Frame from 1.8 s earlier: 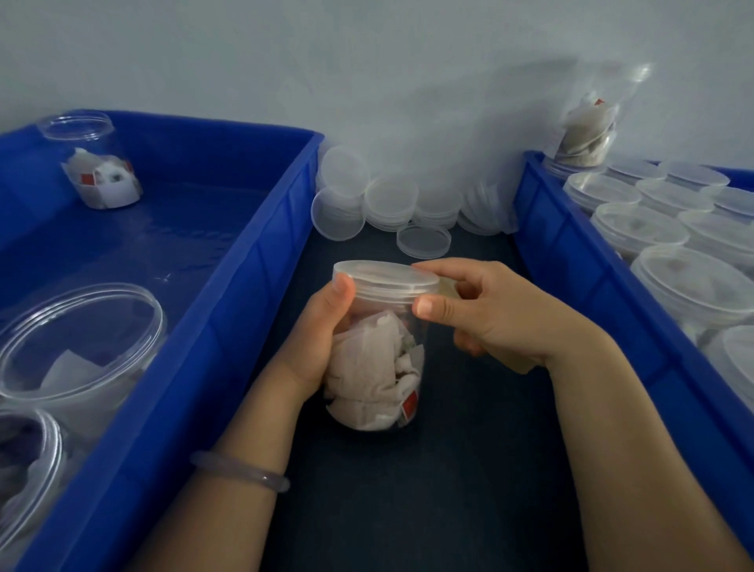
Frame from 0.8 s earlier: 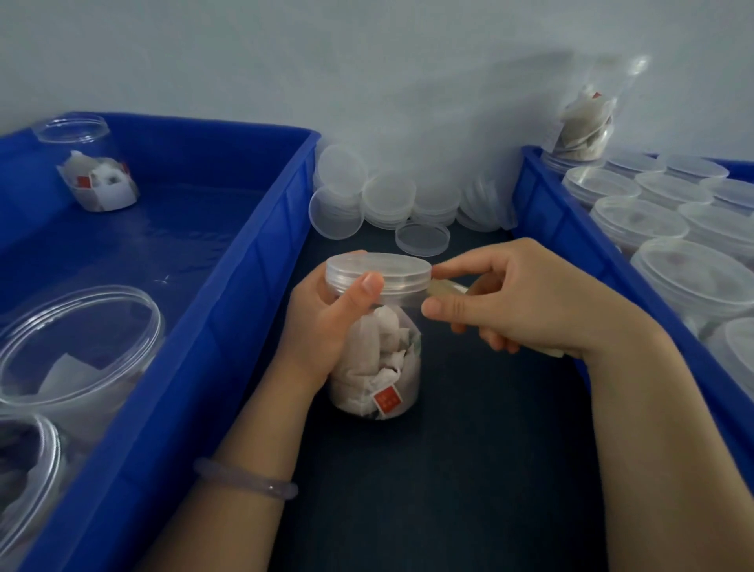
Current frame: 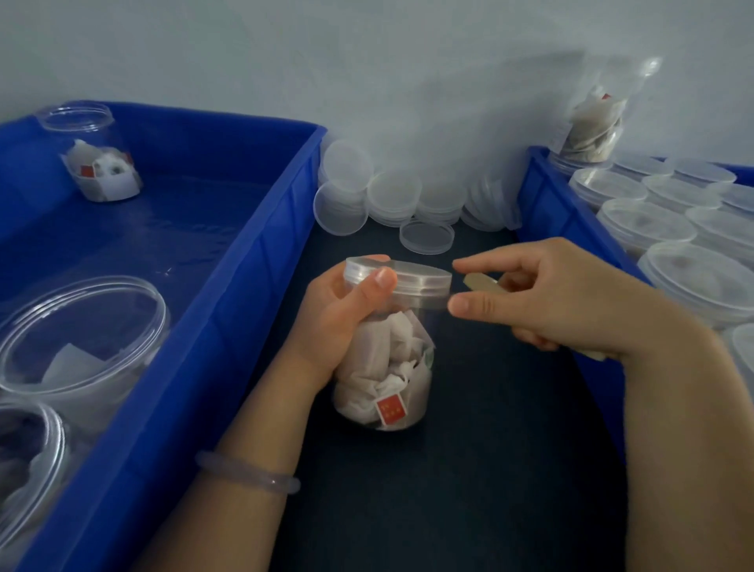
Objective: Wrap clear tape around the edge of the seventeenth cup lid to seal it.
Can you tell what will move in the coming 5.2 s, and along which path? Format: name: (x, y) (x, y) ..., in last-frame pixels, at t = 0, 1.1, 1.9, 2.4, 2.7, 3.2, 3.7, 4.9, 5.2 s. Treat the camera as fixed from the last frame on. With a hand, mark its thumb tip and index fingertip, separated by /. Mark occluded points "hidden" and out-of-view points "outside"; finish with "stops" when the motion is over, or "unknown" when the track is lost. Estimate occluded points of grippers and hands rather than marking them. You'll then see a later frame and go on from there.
clear lidded cup of tea bags with printed slip: (388, 344) (388, 330) (394, 355) (393, 329) (382, 332) (392, 352) (390, 354) (385, 335) (387, 333)
roll of clear tape: (524, 315) (488, 330) (515, 325) (503, 317) (491, 301) (492, 302) (509, 333) (486, 307) (483, 299)
left hand: (395, 281)/(398, 268) (414, 274)/(384, 247) (402, 291)/(429, 286) (424, 273)/(388, 239) (397, 268)/(393, 275) (407, 283)/(411, 291) (388, 289)/(422, 293) (405, 299)/(382, 253) (401, 296)/(383, 250)
right hand: (468, 299)/(438, 255) (395, 322)/(405, 280) (449, 313)/(415, 277) (407, 285)/(409, 283) (422, 305)/(415, 274) (448, 294)/(418, 263) (431, 297)/(403, 271) (427, 295)/(403, 268) (443, 300)/(412, 258)

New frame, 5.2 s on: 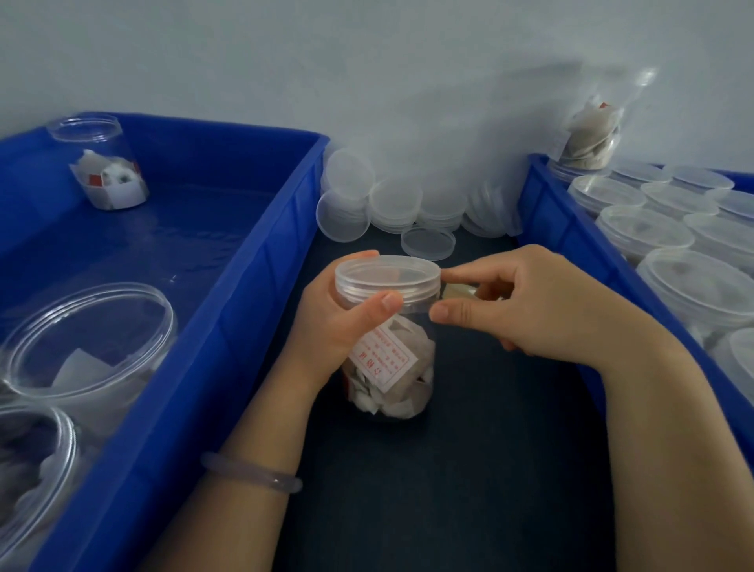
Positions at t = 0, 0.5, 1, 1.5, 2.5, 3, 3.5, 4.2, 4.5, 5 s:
clear lidded cup of tea bags with printed slip: (389, 339) (384, 347) (398, 344) (396, 328) (391, 325) (382, 321) (379, 319) (378, 324) stops
roll of clear tape: (483, 304) (493, 320) (507, 325) (495, 313) (459, 285) (471, 305) (466, 305) (458, 312) (455, 315) (456, 301)
left hand: (403, 302)/(385, 256) (400, 303)/(387, 259) (456, 344)/(429, 234) (455, 323)/(431, 230) (441, 289)/(437, 263) (432, 330)/(442, 282) (410, 224)/(421, 231) (475, 318)/(424, 237) (447, 351)/(428, 241) (453, 339)/(435, 252)
right hand: (443, 306)/(413, 264) (428, 311)/(406, 253) (422, 318)/(409, 281) (425, 304)/(410, 245) (436, 318)/(449, 222) (406, 347)/(410, 269) (415, 302)/(414, 284) (417, 339)/(395, 273) (426, 332)/(413, 279) (405, 307)/(400, 257)

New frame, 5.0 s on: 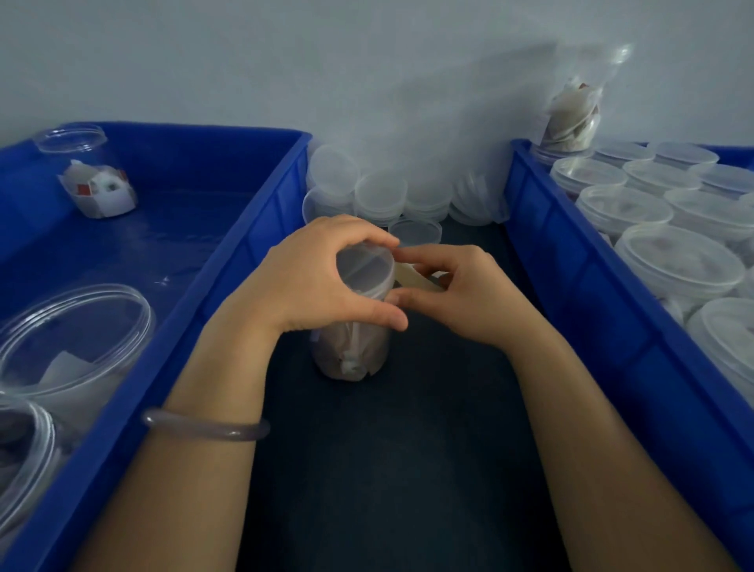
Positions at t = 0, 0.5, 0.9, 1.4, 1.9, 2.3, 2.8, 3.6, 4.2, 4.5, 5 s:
clear lidded cup of tea bags with printed slip: (353, 315) (360, 325) (359, 312) (356, 291) (350, 280) (351, 283) (342, 284) (352, 290) (375, 305) stops
roll of clear tape: (430, 287) (432, 298) (408, 297) (461, 331) stops
left hand: (425, 323)/(410, 240) (399, 301)/(400, 250) (395, 260)/(397, 265) (417, 282)/(401, 249) (386, 304)/(317, 236) (389, 317)/(332, 244) (373, 303)/(331, 244) (374, 314)/(344, 250) (384, 335)/(377, 267) (383, 341)/(367, 265) (390, 341)/(371, 265)
right hand: (382, 295)/(378, 247) (399, 327)/(383, 260) (397, 301)/(402, 279) (388, 331)/(420, 280) (372, 305)/(393, 253) (376, 273)/(388, 253) (378, 273)/(372, 272) (371, 259)/(375, 258) (401, 255)/(397, 227) (355, 290)/(381, 227) (363, 291)/(387, 231)

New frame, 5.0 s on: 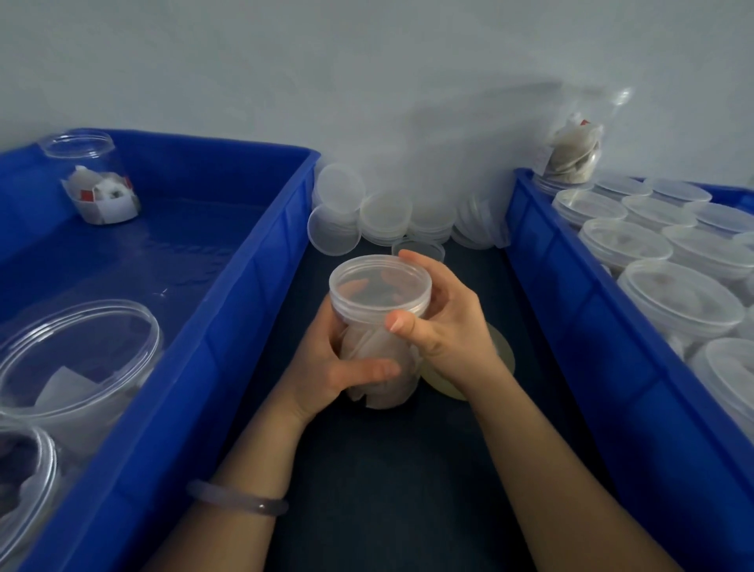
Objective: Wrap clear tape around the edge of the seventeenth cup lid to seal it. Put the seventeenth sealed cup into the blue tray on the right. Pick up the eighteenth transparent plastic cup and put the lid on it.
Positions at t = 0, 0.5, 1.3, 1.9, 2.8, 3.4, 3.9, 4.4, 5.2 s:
clear lidded cup of tea bags with printed slip: (381, 331) (377, 332) (538, 103) (625, 139) hidden hidden (607, 159) stops
clear cup of tea bags with white label: (93, 179) (93, 179) (93, 179) (93, 179) (93, 179) (97, 172) (295, 82) (373, 282) (385, 325)
round translucent plastic lid: (418, 250) (418, 250) (418, 250) (418, 250) (418, 250) (418, 250) (418, 250) (418, 250) (393, 272)
left hand: (397, 366)/(379, 288) (401, 321)/(368, 275) (561, 63)/(505, 41) (603, 169)/(582, 126) (235, 144)/(216, 97) (105, 194)/(101, 184) (294, 14)/(280, 49) (342, 225)/(361, 230) (327, 259)/(374, 253)
right hand: (377, 318)/(396, 254) (378, 318)/(388, 261) (618, 15)/(571, 42) (711, 69)/(669, 99) (229, 115)/(249, 83) (146, 191)/(166, 159) (242, 85)/(340, 42) (404, 289)/(393, 259) (402, 231)/(401, 241)

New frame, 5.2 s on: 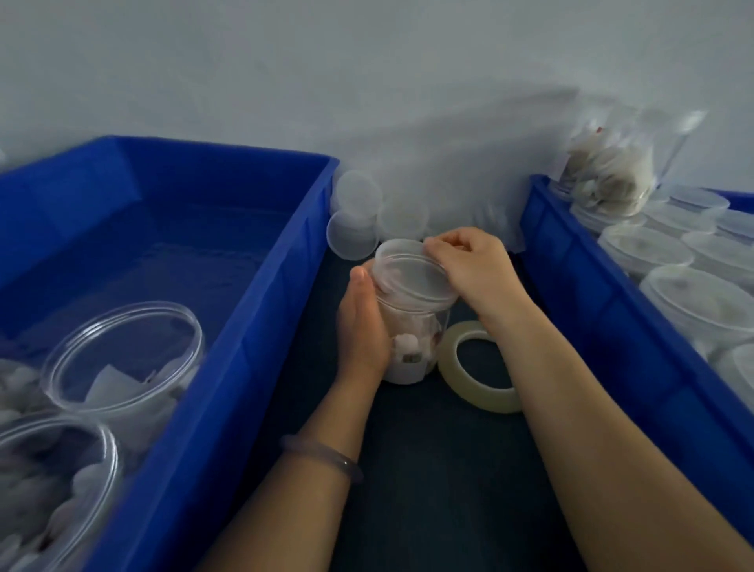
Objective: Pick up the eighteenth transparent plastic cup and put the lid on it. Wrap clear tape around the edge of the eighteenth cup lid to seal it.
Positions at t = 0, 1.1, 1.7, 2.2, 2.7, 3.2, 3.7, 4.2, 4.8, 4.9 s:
roll of clear tape: (488, 366) (488, 366) (488, 366) (488, 366) (484, 350) (468, 349) (472, 363) (477, 360) (493, 317) (498, 282)
clear cup of tea bags with white label: (409, 328) (411, 333) (410, 333) (411, 327) (406, 306) stops
left hand: (354, 263)/(397, 258) (349, 277)/(400, 301) (357, 274)/(418, 287) (348, 278)/(398, 292) (444, 345)/(446, 326) (462, 370)/(453, 326) (442, 350)/(443, 343) (458, 366)/(455, 376) (446, 340)/(443, 342) (429, 304)/(415, 296)
right hand: (425, 236)/(424, 246) (378, 316)/(403, 280) (370, 318)/(389, 249) (402, 285)/(436, 229) (460, 368)/(461, 356) (475, 356)/(450, 346) (441, 377)/(435, 354) (452, 372)/(453, 321) (454, 333)/(451, 339) (456, 297)/(458, 307)

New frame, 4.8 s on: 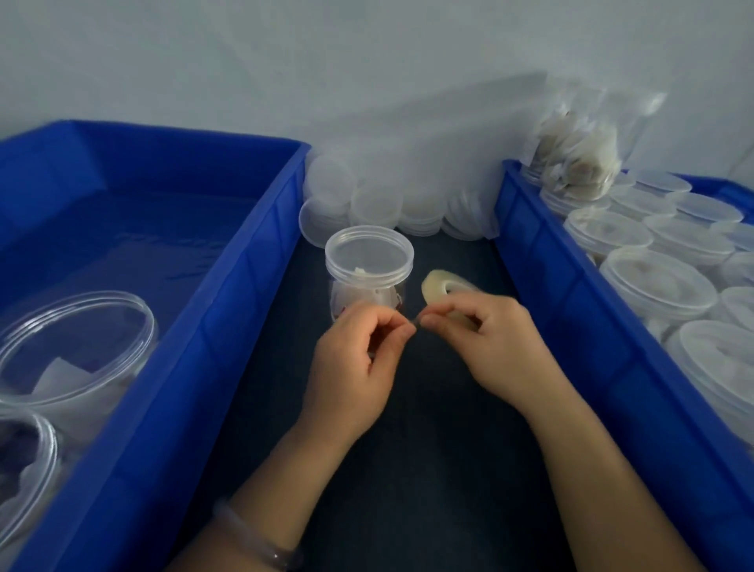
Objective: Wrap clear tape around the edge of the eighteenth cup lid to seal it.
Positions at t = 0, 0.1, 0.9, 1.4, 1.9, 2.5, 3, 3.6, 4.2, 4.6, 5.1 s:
roll of clear tape: (457, 301) (462, 265) (446, 260) (442, 274) (436, 285) (476, 299) (485, 330) (433, 336) (482, 321) (482, 327) (476, 315)
clear cup of tea bags with white label: (368, 289) (368, 289) (370, 293) (371, 295) (371, 300) (379, 346) (382, 348) (365, 318) (372, 343) (384, 330) (363, 329)
round translucent plastic lid: (369, 252) (369, 252) (371, 253) (371, 254) (364, 254) (379, 277) (390, 282) (359, 263) (379, 277) (392, 269) (364, 269)
left hand: (409, 324)/(407, 327) (391, 288)/(378, 281) (415, 297)/(359, 246) (412, 297)/(360, 248) (390, 274)/(347, 245) (371, 287)/(368, 271) (398, 302)/(373, 259) (370, 278)/(350, 258) (376, 279)/(384, 276) (377, 256)/(377, 254) (368, 275)/(361, 260)
right hand: (418, 317)/(413, 323) (419, 282)/(419, 291) (400, 280)/(399, 288) (403, 281)/(406, 292) (386, 279)/(417, 264) (414, 287)/(422, 265) (422, 310)/(400, 279) (390, 322)/(362, 255) (412, 310)/(399, 278) (390, 297)/(387, 279) (402, 322)/(400, 263)

